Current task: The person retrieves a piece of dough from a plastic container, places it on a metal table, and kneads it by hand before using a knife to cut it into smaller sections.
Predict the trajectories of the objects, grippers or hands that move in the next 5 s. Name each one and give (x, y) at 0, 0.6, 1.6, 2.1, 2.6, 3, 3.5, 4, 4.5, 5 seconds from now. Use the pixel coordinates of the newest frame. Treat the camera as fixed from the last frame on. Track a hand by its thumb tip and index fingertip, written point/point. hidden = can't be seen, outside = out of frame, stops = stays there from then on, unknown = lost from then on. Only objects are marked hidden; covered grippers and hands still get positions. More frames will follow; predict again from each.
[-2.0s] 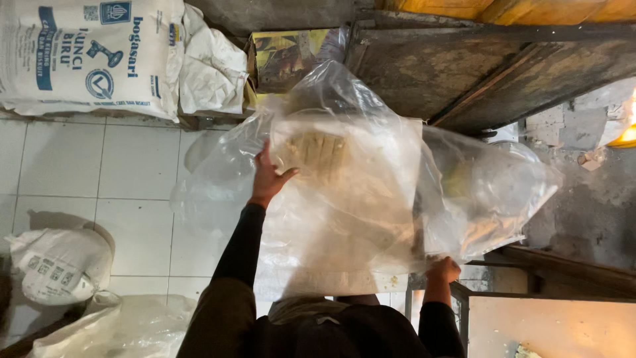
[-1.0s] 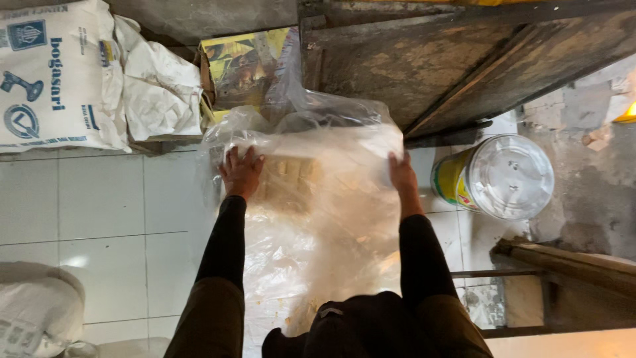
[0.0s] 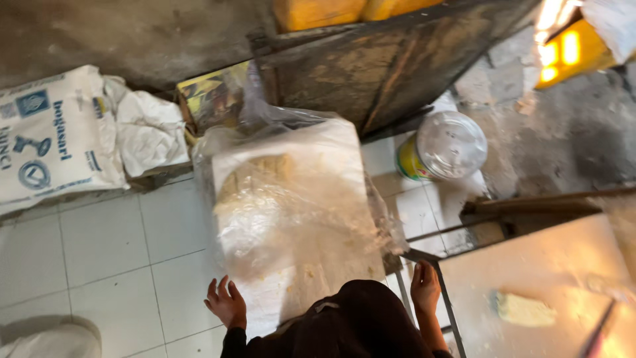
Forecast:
piece of yellow dough: (527, 310) (527, 310) (506, 350) (508, 343) (502, 336) (492, 341) (489, 337) (479, 333) (470, 334) (455, 329)
left hand: (230, 278)/(225, 272) (304, 284)/(303, 276) (453, 334)/(464, 314) (463, 348)/(470, 326) (457, 344)/(466, 324) (463, 357)/(468, 328) (499, 335)/(503, 314) (499, 333)/(506, 316) (493, 330)/(501, 314) outside/(515, 353)
right hand: (419, 264)/(420, 260) outside (514, 340)/(513, 333) (510, 302)/(518, 301) (508, 305)/(528, 302) (523, 337)/(535, 336) (505, 344)/(505, 339) (500, 323)/(499, 324) (514, 311)/(522, 312) outside

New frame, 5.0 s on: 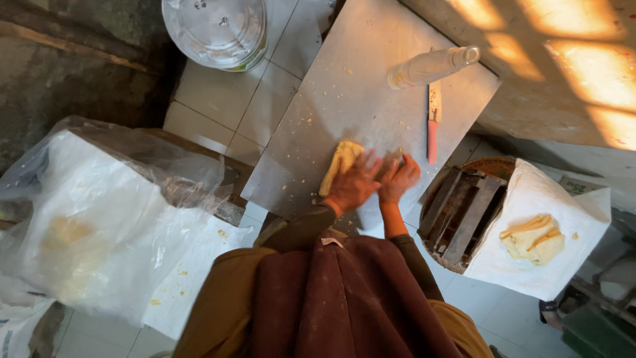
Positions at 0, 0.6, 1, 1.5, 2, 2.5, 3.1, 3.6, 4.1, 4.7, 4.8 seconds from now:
left hand: (375, 183)/(371, 158) (391, 187)/(393, 161) (384, 167)/(386, 145) (383, 164)/(386, 139) (399, 177)/(399, 153) (402, 170)/(401, 145) (394, 156)/(396, 128) (375, 129)/(373, 105) (367, 125)/(370, 111) (351, 146)/(352, 135) (352, 143)/(353, 134)
right hand: (394, 161)/(405, 155) (388, 166)/(399, 158) (387, 167)/(399, 159) (387, 169)/(400, 161) (385, 170)/(399, 160) (388, 167)/(401, 156) (387, 165)/(400, 157) (387, 170)/(400, 161) (390, 170)/(403, 163) (361, 144)/(358, 134) (360, 144)/(357, 135)

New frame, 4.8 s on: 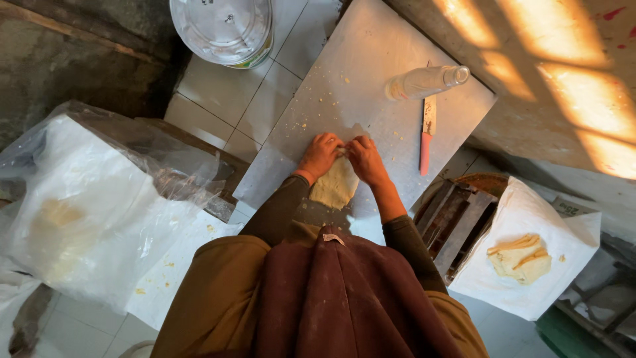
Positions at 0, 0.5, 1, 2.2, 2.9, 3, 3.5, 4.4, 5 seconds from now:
piece of yellow dough: (336, 179) (336, 174) (335, 177) (338, 172) (331, 171) (329, 170) (327, 172) (330, 168) (340, 165)
left hand: (341, 153)/(342, 144) (325, 176)/(318, 153) (324, 179)/(317, 158) (321, 205)/(313, 168) (320, 207)/(311, 172) (320, 206)/(311, 172) (318, 205)/(311, 168) (318, 206)/(314, 171) (311, 210)/(315, 177)
right hand: (348, 154)/(347, 145) (344, 125)/(347, 118) (324, 132)/(331, 110) (291, 185)/(291, 164) (295, 160)/(302, 131) (294, 159)/(303, 129) (319, 138)/(328, 114) (312, 163)/(317, 141) (347, 184)/(356, 168)

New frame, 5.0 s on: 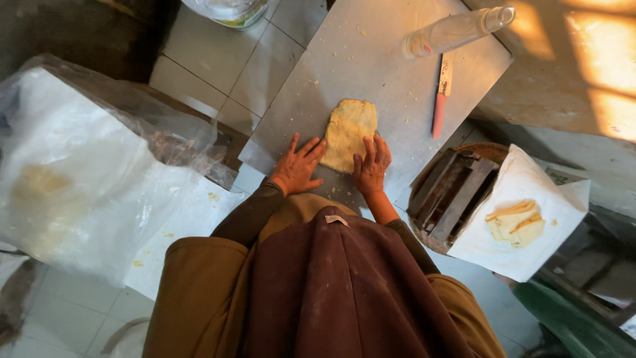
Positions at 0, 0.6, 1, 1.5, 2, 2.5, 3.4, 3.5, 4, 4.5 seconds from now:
clear glass bottle: (455, 32) (455, 32) (455, 32) (455, 32) (455, 32) (455, 32) (447, 20) (433, 21) (338, 153) (350, 111)
left hand: (319, 182)/(324, 147) (335, 178)/(334, 139) (313, 189)/(331, 163) (320, 187)/(338, 161) (331, 173)/(342, 151) (337, 162)/(345, 139) (338, 164)/(332, 134) (332, 159)/(330, 135) (319, 158)/(322, 138) (331, 108)/(325, 108)
right hand: (356, 155)/(367, 137) (343, 181)/(351, 156) (346, 192)/(345, 167) (348, 184)/(345, 163) (357, 168)/(351, 148) (360, 157)/(350, 141) (407, 40)/(436, 24) (404, 50)/(433, 30) (346, 166)/(357, 143) (366, 113)/(372, 121)

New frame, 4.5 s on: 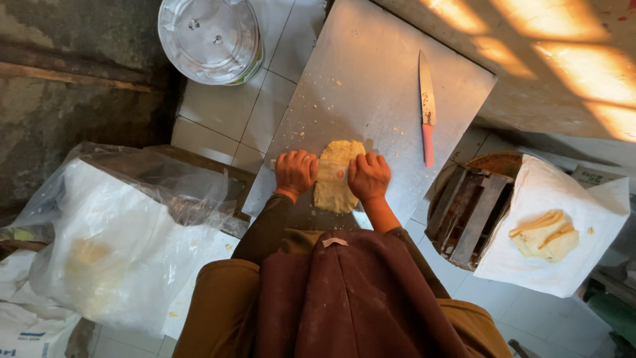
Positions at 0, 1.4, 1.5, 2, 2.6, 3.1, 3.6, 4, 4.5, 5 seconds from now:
clear glass bottle: (328, 170) (336, 140) (335, 160) (332, 187) (327, 222) (336, 181) (328, 219) (329, 181) (333, 160) (328, 144)
left hand: (317, 160)/(313, 160) (327, 115)/(320, 121) (325, 144)/(319, 139) (325, 164)/(311, 162) (317, 216)/(311, 196) (318, 142)/(312, 144) (314, 210)/(308, 194) (307, 158)/(304, 160) (313, 139)/(307, 143) (310, 127)/(307, 130)
right hand: (351, 160)/(358, 167) (364, 116)/(372, 117) (356, 144)/(366, 132) (350, 155)/(363, 133) (344, 221)/(353, 202) (362, 142)/(379, 125) (350, 215)/(363, 199) (354, 165)/(360, 152) (356, 152)/(366, 142) (356, 131)/(365, 124)

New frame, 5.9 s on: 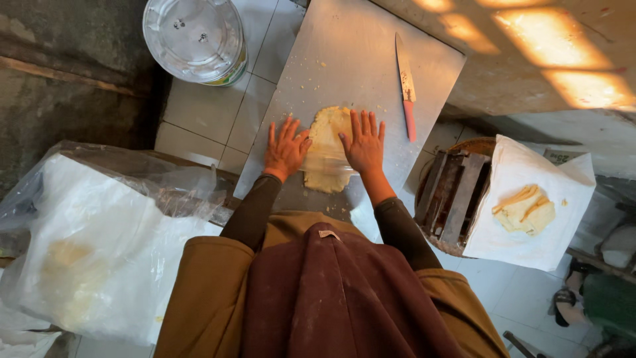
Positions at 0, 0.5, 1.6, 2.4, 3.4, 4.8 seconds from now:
clear glass bottle: (323, 165) (327, 193) (321, 169) (323, 149) (320, 127) (318, 127)
left hand: (308, 141)/(305, 129) (317, 193)/(313, 176) (307, 168)/(300, 153) (311, 125)/(304, 129) (333, 114)/(330, 103) (343, 131)/(333, 113)
right hand: (342, 133)/(355, 111) (345, 193)/(354, 173) (342, 159)/(345, 162) (344, 122)/(351, 129) (350, 116)/(353, 109) (346, 122)/(347, 121)

